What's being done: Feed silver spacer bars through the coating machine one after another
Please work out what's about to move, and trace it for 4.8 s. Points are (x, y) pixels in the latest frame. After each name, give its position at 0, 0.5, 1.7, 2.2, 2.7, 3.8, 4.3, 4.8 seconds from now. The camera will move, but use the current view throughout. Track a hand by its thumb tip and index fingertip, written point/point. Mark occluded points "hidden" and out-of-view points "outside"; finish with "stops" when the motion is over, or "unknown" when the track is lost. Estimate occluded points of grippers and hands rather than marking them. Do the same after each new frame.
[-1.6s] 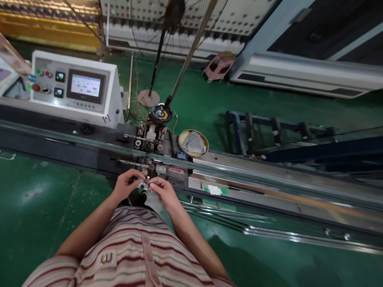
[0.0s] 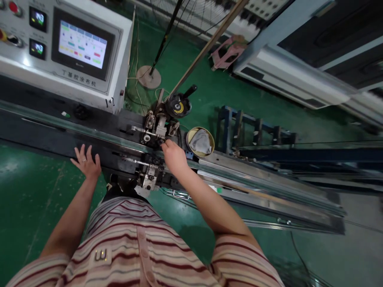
right hand: (165, 150)/(162, 150) (162, 143)/(159, 144) (285, 238)/(274, 232) (305, 248)/(300, 248) outside (288, 248)/(287, 244) (329, 218)/(325, 215) (348, 212)/(346, 209)

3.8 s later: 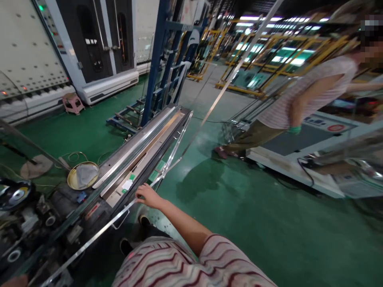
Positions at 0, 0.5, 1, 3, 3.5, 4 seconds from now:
silver rectangular spacer frame: (177, 162) (163, 126) (153, 134) (87, 186) (20, 248) outside
right hand: (134, 203)/(137, 199) (135, 161)/(136, 160) (153, 138)/(155, 136) (82, 185)/(89, 185) (33, 245)/(35, 250) outside

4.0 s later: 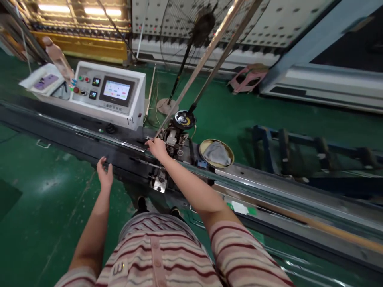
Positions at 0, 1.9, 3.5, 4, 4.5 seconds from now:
silver rectangular spacer frame: (154, 139) (326, 199) (369, 196) (252, 173) (182, 144)
left hand: (111, 164)/(104, 157) (261, 167)/(258, 149) (171, 174)/(160, 163) (146, 194)/(134, 188) (118, 189)/(111, 183)
right hand: (150, 142)/(146, 145) outside (361, 194)/(341, 193) (244, 170)/(236, 173) (176, 150)/(171, 154)

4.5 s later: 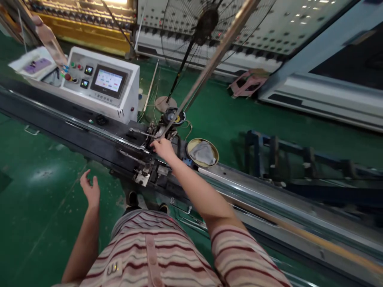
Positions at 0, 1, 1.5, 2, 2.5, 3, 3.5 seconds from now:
silver rectangular spacer frame: (160, 137) (327, 198) outside (273, 200) (199, 167) (314, 196) (211, 163)
left hand: (96, 177)/(89, 170) (241, 164)/(204, 143) (310, 194)/(293, 168) (228, 165)/(222, 144) (148, 132)/(137, 114) unknown

